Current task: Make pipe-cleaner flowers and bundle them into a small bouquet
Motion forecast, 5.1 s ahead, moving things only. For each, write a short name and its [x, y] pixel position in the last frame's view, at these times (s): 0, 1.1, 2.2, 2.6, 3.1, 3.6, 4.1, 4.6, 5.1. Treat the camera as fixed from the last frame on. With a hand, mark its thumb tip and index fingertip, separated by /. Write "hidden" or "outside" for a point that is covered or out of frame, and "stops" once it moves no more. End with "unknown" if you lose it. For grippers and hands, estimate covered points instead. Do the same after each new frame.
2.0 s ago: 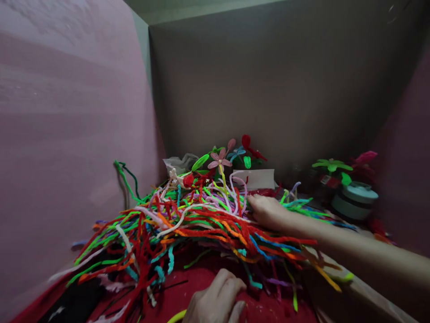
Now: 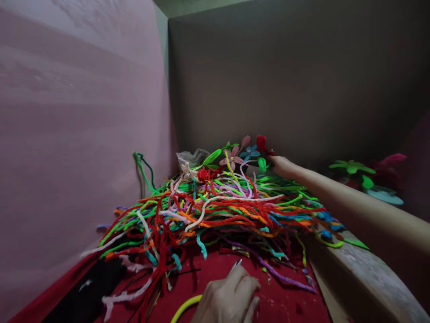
scissors with yellow and orange handles: [215, 294] [217, 293] [218, 292] [217, 291] [208, 305] outside outside stops
pale peach pipe cleaner: [209, 200] [209, 200] [209, 200] [209, 200] [209, 200] [209, 200] [209, 200] [209, 200] [231, 208]
left hand: [251, 296]/[257, 292] [253, 294]/[255, 297] [254, 293]/[254, 296] [255, 294]/[256, 300] [253, 293]/[257, 299] [237, 268]/[245, 265] [234, 242]/[237, 235] [252, 230]/[260, 209] [249, 237]/[257, 228]
right hand: [269, 168]/[263, 165] [255, 156]/[255, 154] [271, 172]/[268, 171] [291, 164]/[280, 163] [315, 169]/[299, 164] outside/[290, 318] outside outside outside

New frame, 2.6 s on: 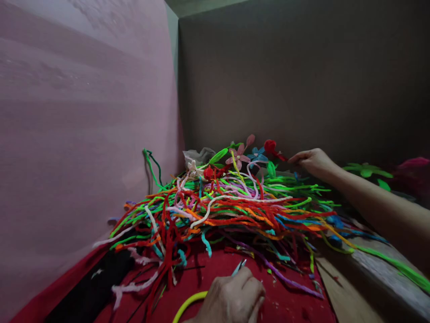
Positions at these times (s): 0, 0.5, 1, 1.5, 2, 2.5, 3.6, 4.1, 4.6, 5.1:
scissors with yellow and orange handles: [220, 289] [212, 301] outside outside stops
pale peach pipe cleaner: [216, 198] [216, 198] [216, 198] [216, 198] [216, 198] [233, 204] [258, 221] [267, 236] [256, 226] [295, 222]
left hand: [259, 294]/[259, 300] [257, 293]/[261, 300] [242, 267]/[249, 264] [239, 240]/[242, 234] [257, 230]/[266, 209] [254, 237]/[262, 228] [250, 244]/[247, 240] [264, 253]/[262, 257] [246, 233]/[245, 238] [267, 261]/[263, 256]
right hand: [300, 165]/[288, 164] [326, 170]/[309, 165] outside/[296, 321] outside outside outside outside outside outside/[303, 316] [292, 220]/[289, 221]

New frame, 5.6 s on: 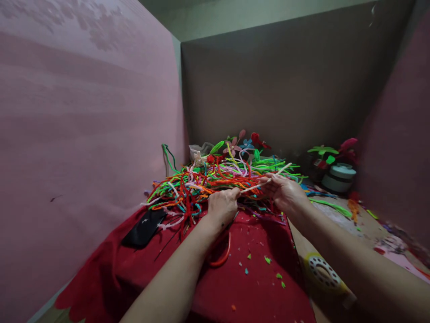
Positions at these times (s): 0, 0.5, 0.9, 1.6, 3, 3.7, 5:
pale peach pipe cleaner: [255, 187] [244, 191] [247, 196] [246, 199] [255, 201] stops
left hand: [236, 196]/[238, 198] [226, 193]/[228, 198] [228, 199]/[228, 203] [241, 200]/[238, 192] [235, 203]/[237, 190] [240, 188]/[243, 183] [244, 203]/[247, 206]
right hand: [272, 177]/[270, 175] [282, 184]/[279, 181] unknown

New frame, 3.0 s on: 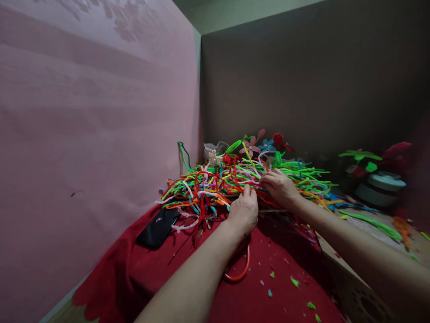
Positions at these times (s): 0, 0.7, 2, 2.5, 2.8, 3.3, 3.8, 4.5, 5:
pink pipe cleaner: hidden hidden [267, 154] [267, 154] [264, 157] [259, 161] [277, 143] [297, 138] [302, 139]
pale lilac pipe cleaner: hidden hidden hidden hidden hidden hidden [262, 144] [272, 145] [286, 155]
red pipe cleaner: hidden hidden hidden [259, 174] [261, 174] [258, 175] [272, 174] [278, 174] [255, 168]
left hand: [254, 209]/[256, 194] [261, 193]/[265, 188] [264, 210]/[267, 213] [261, 210]/[264, 216] [262, 210]/[265, 216] [264, 212]/[265, 215] [266, 213]/[266, 214] [263, 199]/[265, 193] [261, 172]/[265, 180]
right hand: [261, 182]/[259, 186] [265, 192]/[259, 194] [283, 167]/[278, 167] [264, 180]/[258, 179] [266, 178]/[259, 174] [256, 172]/[258, 172] [273, 159]/[273, 162] [283, 151]/[282, 154] [290, 147]/[286, 152]

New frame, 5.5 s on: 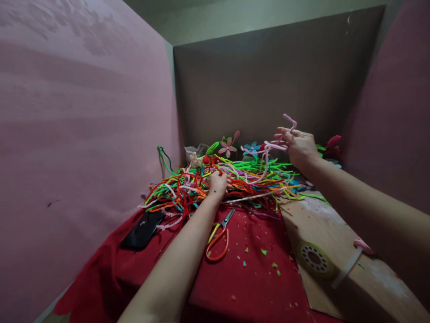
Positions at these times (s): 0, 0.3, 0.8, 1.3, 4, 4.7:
pink pipe cleaner: [286, 133] [298, 131] [345, 163] [329, 222] [344, 276] [316, 242]
pale lilac pipe cleaner: [267, 161] [265, 166] [299, 169] [288, 202] [280, 198] [285, 197]
pale lilac pipe cleaner: hidden hidden [241, 208] [233, 185] [297, 229] [284, 216]
left hand: [226, 174]/[228, 175] [250, 181]/[247, 169] [252, 183]/[254, 180] [242, 152]/[244, 149] unknown
right hand: [283, 130]/[281, 129] [315, 118]/[308, 120] [331, 157]/[316, 160] [312, 184]/[299, 187] [283, 205]/[285, 212] [283, 205]/[284, 201]

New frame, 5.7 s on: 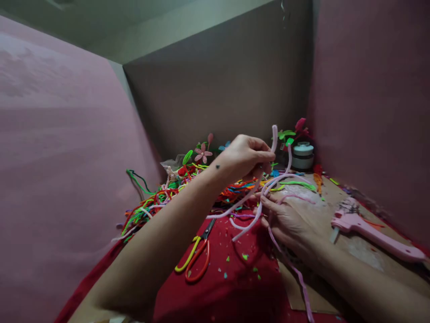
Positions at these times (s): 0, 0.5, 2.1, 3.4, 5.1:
pink pipe cleaner: [286, 260] [299, 267] [262, 221] [269, 238] [252, 214]
pale lilac pipe cleaner: [264, 193] [263, 198] [230, 194] [245, 199] [222, 209]
pale lilac pipe cleaner: [259, 214] [260, 223] [236, 214] [241, 205] [214, 213]
pale pink pipe cleaner: [257, 187] [260, 195] [225, 186] [223, 209] [205, 216]
left hand: [273, 156]/[271, 162] [258, 166]/[255, 170] [227, 173]/[231, 178] [231, 206]/[232, 207] [252, 225]/[258, 233]
right hand: [260, 198]/[260, 195] [259, 202]/[257, 201] [242, 234]/[244, 243] [263, 212]/[261, 203] [266, 199]/[264, 195]

